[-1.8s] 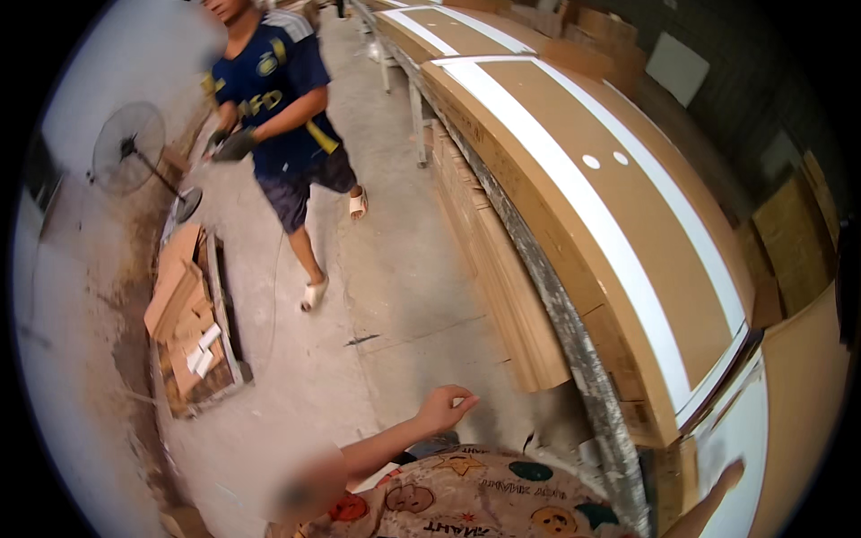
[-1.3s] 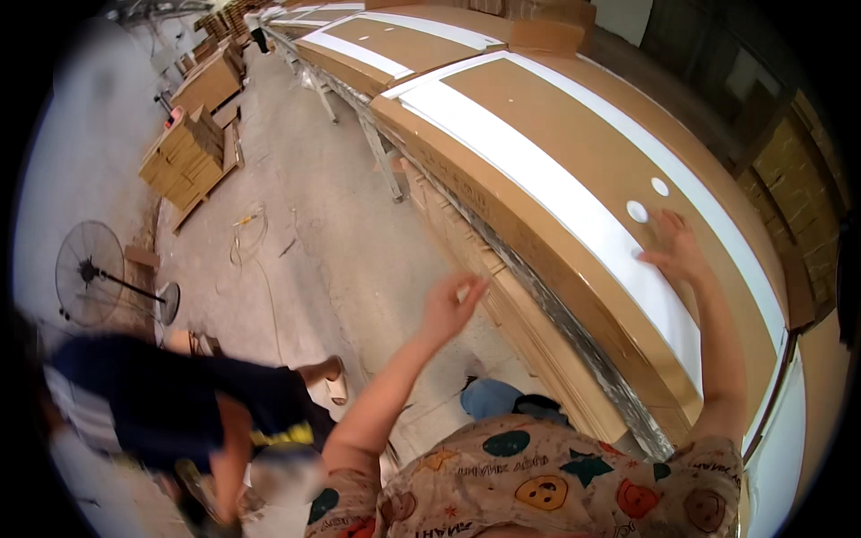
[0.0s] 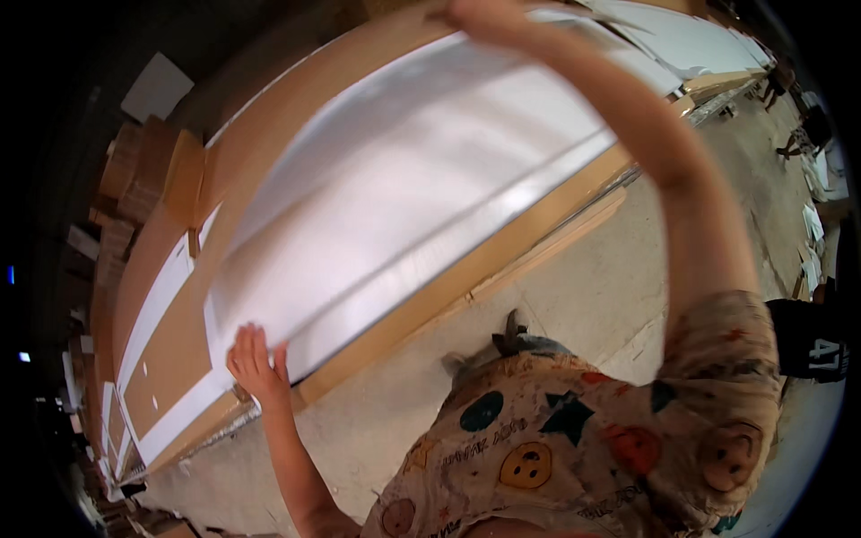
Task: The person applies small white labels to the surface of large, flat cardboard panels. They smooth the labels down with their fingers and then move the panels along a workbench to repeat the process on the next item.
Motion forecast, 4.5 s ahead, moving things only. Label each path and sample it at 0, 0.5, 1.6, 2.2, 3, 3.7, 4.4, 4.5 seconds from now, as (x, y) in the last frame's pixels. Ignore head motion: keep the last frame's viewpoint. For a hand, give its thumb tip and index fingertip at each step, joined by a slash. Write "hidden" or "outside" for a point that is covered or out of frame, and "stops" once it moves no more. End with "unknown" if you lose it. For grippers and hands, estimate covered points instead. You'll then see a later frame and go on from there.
brown cardboard sheet with holes: (316, 87) hidden (401, 167) (372, 202) stops
large white panel: (417, 168) (333, 57) (328, 124) (325, 197) (354, 174) (181, 332) stops
brown cardboard sheet with holes: (168, 350) (168, 350) (168, 350) (168, 350) (168, 350) (168, 350) (146, 372) (147, 361)
large white panel: (182, 414) (182, 414) (182, 414) (182, 414) (182, 414) (182, 414) (157, 427) (153, 427)
left hand: (279, 347)/(256, 334) (119, 194)/(113, 181) (196, 283)/(186, 253) (262, 343)/(246, 320) (283, 428)/(275, 420) (173, 433)/(174, 436) (174, 434)/(167, 432) (169, 439)/(165, 442)

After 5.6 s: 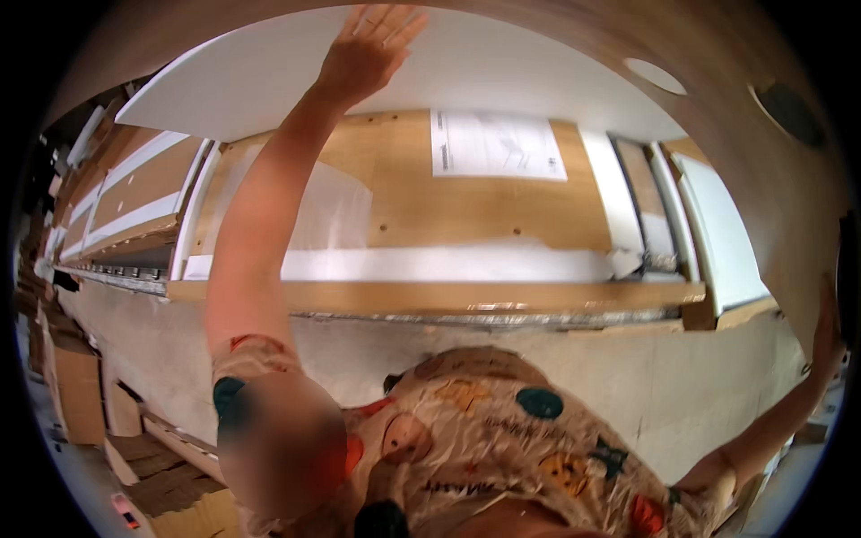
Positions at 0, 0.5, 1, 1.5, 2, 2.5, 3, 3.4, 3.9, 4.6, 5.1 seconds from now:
large white panel: (720, 235) (720, 235) (720, 235) (727, 241) (710, 195) (741, 170) (762, 200) (730, 221) (737, 232) (719, 212) (719, 212)
large white panel: (430, 65) (416, 86) (524, 182) (537, 209) stops
left hand: (397, 49)/(416, 21) (343, 258)/(335, 243) (439, 278)/(448, 241) (459, 243)/(449, 226) (541, 223)/(535, 207) (642, 186)/(645, 163) (754, 210)/(761, 191) (694, 247)/(696, 231) (692, 244)/(688, 211) (630, 265)/(627, 251) (315, 407)/(310, 404)

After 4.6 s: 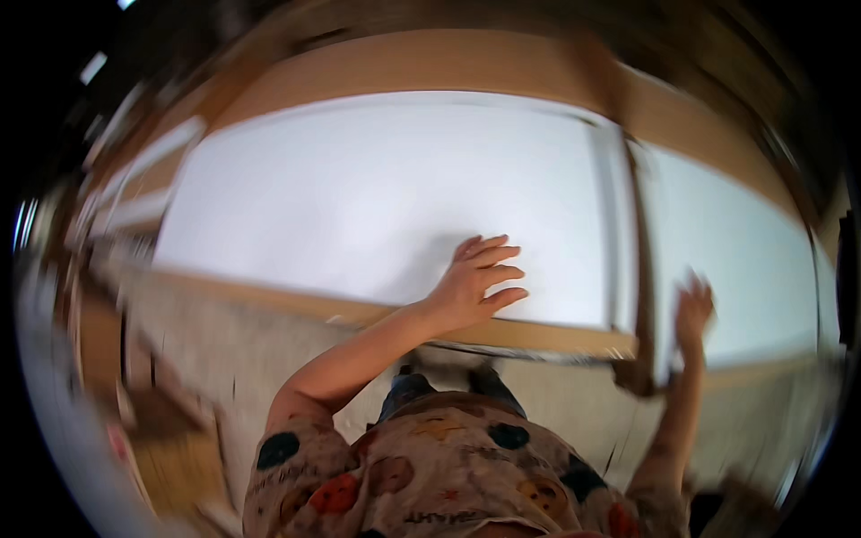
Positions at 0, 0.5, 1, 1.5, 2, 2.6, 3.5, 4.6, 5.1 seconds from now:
left hand: (517, 295)/(518, 276) (230, 357)/(229, 354) (180, 334)/(181, 333) (139, 282)/(142, 283) (119, 220)/(121, 220) (116, 206)/(117, 205) (124, 207)/(125, 199) stops
right hand: (683, 295)/(691, 282) (563, 149)/(567, 132) (181, 194)/(178, 189) (169, 178)/(168, 168) (189, 160)/(193, 154) (125, 193)/(126, 191) stops

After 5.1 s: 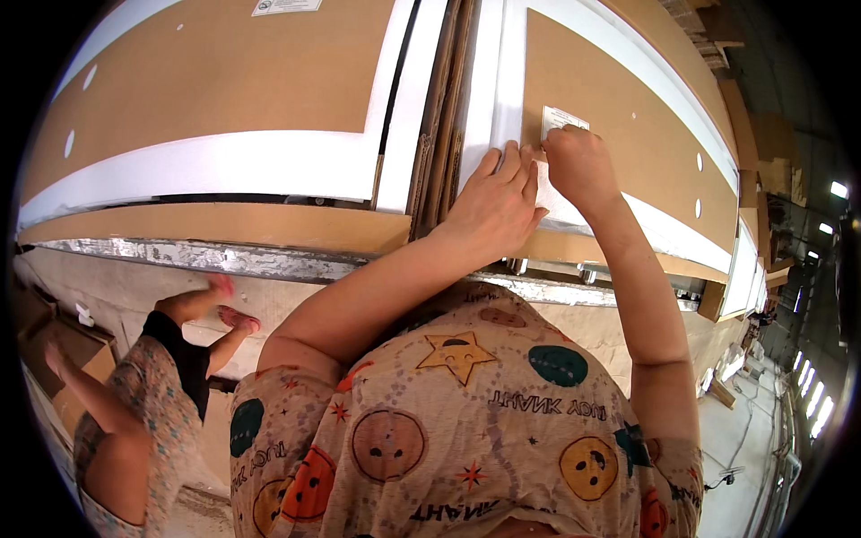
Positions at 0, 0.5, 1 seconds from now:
right hand: (557, 151)/(554, 154) (554, 153)/(552, 152) (588, 162)/(594, 160)

